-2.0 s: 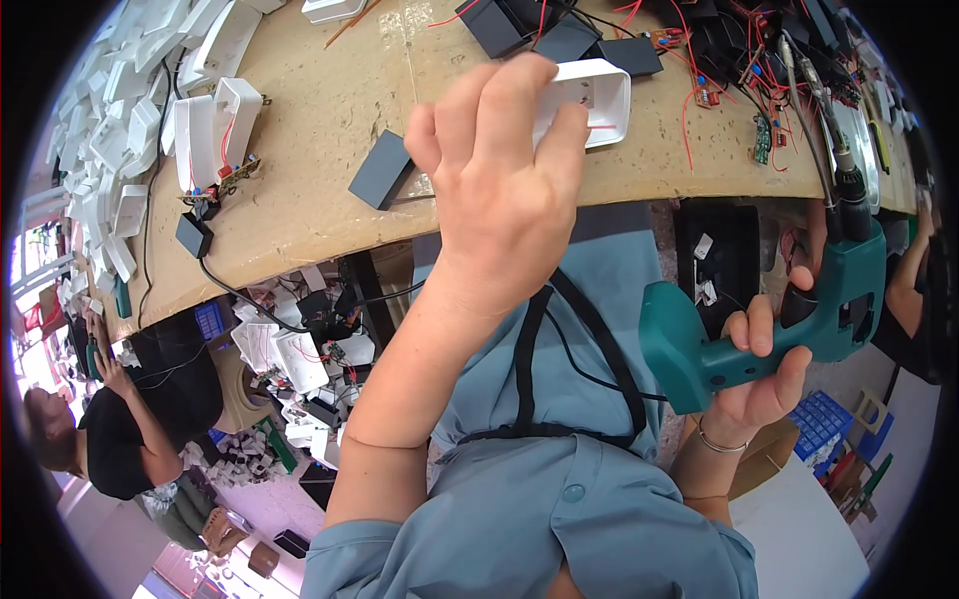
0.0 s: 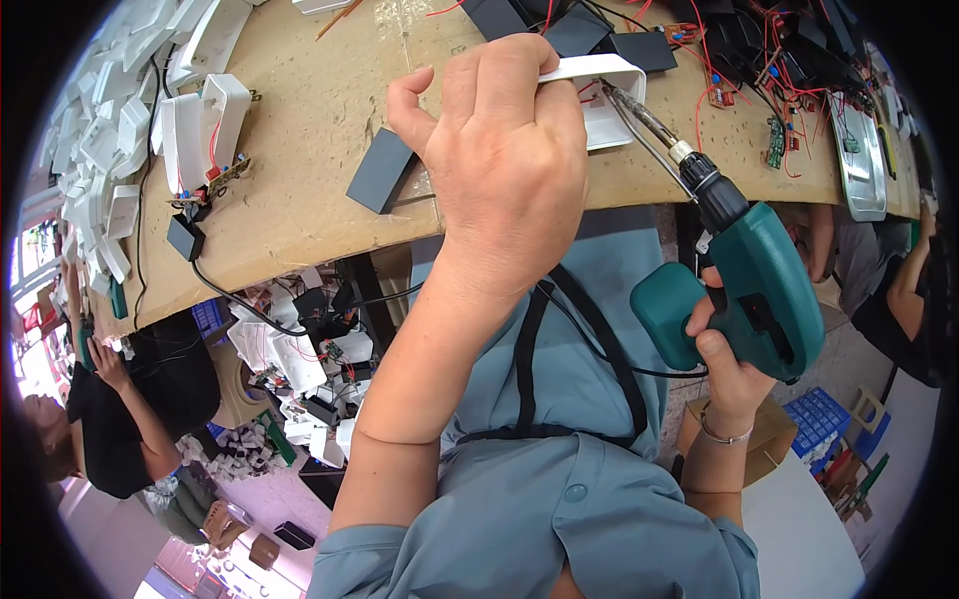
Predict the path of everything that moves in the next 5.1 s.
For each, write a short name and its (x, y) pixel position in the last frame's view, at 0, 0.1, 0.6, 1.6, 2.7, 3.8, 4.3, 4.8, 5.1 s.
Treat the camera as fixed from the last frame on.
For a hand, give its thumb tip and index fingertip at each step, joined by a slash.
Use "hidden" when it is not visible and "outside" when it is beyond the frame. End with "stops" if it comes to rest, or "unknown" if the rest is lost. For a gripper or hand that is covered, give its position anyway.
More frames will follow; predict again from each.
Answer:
green soldering gun: (761, 285) (761, 284) (760, 281) (760, 286) (758, 294) (780, 321) (796, 318) stops
white plastic casing: (584, 105) (583, 105) (583, 105) (583, 102) (585, 104) (583, 100) (551, 106) (235, 134) (215, 112)
black box with wired circuit board: (382, 171) (382, 171) (382, 171) (382, 171) (382, 171) (382, 171) (382, 171) (214, 265) (218, 256)
left hand: (554, 102)/(552, 101) (547, 107)/(545, 116) (555, 100)/(553, 95) (558, 99)/(554, 97) (559, 99)/(556, 95) (563, 96)/(558, 91) (563, 166)/(563, 67) (307, 153)/(238, 108) (271, 115)/(199, 87)
right hand: (696, 333)/(732, 260) (696, 330)/(732, 258) (695, 330)/(731, 259) (689, 337)/(733, 263) (687, 342)/(730, 268) (700, 365)/(748, 282) (728, 355)/(783, 278) stops

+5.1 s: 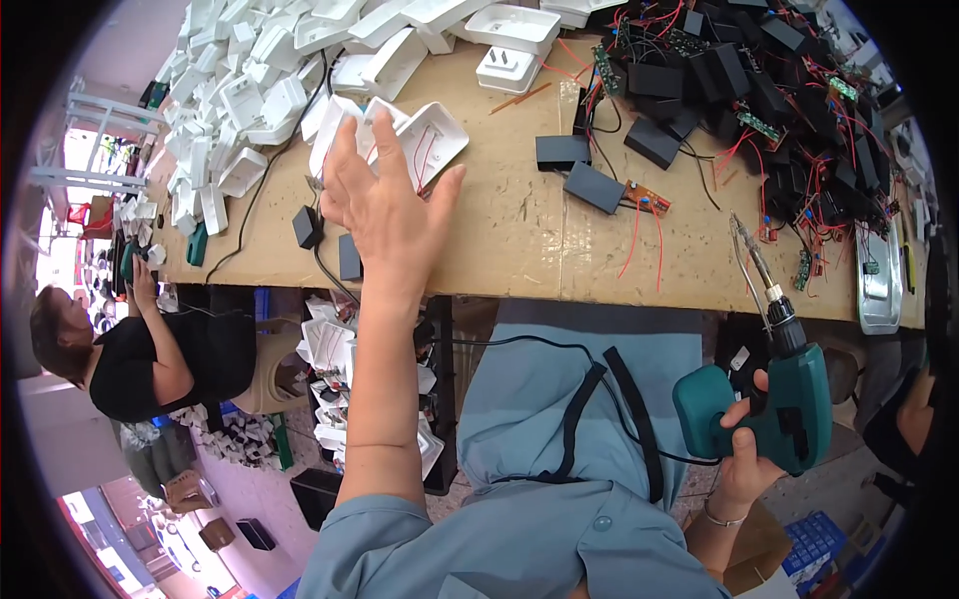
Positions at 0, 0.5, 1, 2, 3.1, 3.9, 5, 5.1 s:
green soldering gun: (796, 401) (793, 404) (828, 405) (865, 357) (872, 361) (875, 357) (782, 323) (784, 308)
white plastic casing: (424, 147) (447, 157) stops
white plastic casing: hidden hidden (515, 85) (580, 249) (668, 255) stops
black box with wired circuit board: (593, 187) (593, 187) (593, 187) (593, 187) (593, 187) (608, 171) (495, 234) (501, 241)
left hand: (436, 163)/(389, 111) (554, 44)/(518, 36) (476, 148)/(482, 128) (538, 275)/(570, 212) (634, 215)/(663, 186) (653, 86)/(656, 77) (619, 279)/(631, 272) (625, 287)/(634, 279)
right hand: (740, 427)/(786, 374) (740, 428)/(783, 377) (774, 421)/(817, 368) (819, 362)/(863, 320) (824, 368)/(870, 326) (830, 363)/(868, 323) (752, 368)/(755, 284) (757, 352)/(755, 272)

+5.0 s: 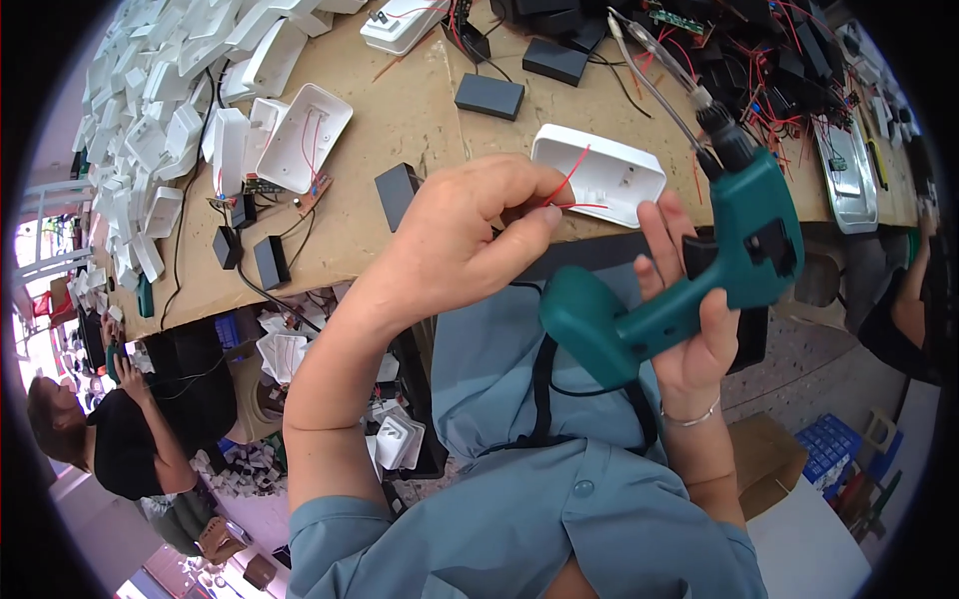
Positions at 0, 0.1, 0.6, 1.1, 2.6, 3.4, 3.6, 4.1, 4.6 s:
green soldering gun: (754, 232) (754, 214) (823, 302) (776, 383) (717, 361) (723, 352) (722, 352) (724, 356) (722, 361)
black box with wired circuit board: (399, 196) (409, 202) (430, 223) stops
left hand: (546, 213)/(559, 202) (557, 220)/(566, 210) (591, 223)/(594, 205) (592, 185)/(588, 175) (595, 177)/(590, 169) (598, 172)/(597, 159) (599, 173)/(596, 160) (597, 180)/(589, 170) (599, 179)/(591, 169)
right hand: (727, 289)/(713, 193) (730, 270)/(711, 180) (756, 349)/(769, 259) (702, 407)/(740, 342) (643, 404)/(667, 350) (645, 403)/(669, 358) (647, 401)/(676, 347) (645, 405)/(683, 340) (645, 408)/(681, 343)

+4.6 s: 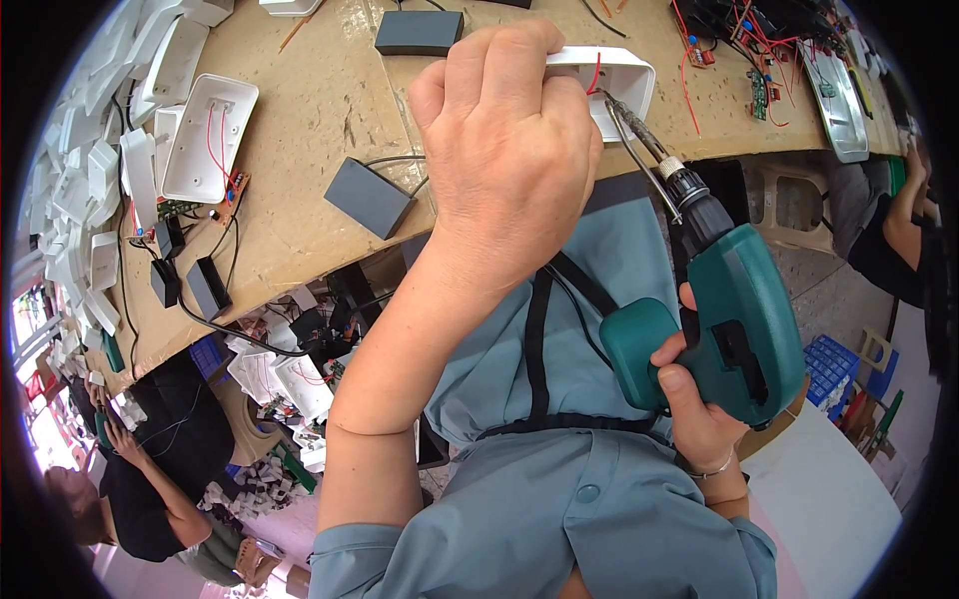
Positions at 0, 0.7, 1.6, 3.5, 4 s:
green soldering gun: (740, 314) (776, 346) (777, 343) (729, 310) (729, 305)
white plastic casing: (583, 96) (576, 96) (563, 92) hidden hidden
left hand: (570, 113)/(558, 101) (580, 104)/(567, 87) (575, 117)/(596, 95) unknown
right hand: (659, 376)/(693, 299) (682, 387)/(731, 309) (691, 379)/(737, 306) (651, 343)/(666, 334) (652, 346)/(668, 321)

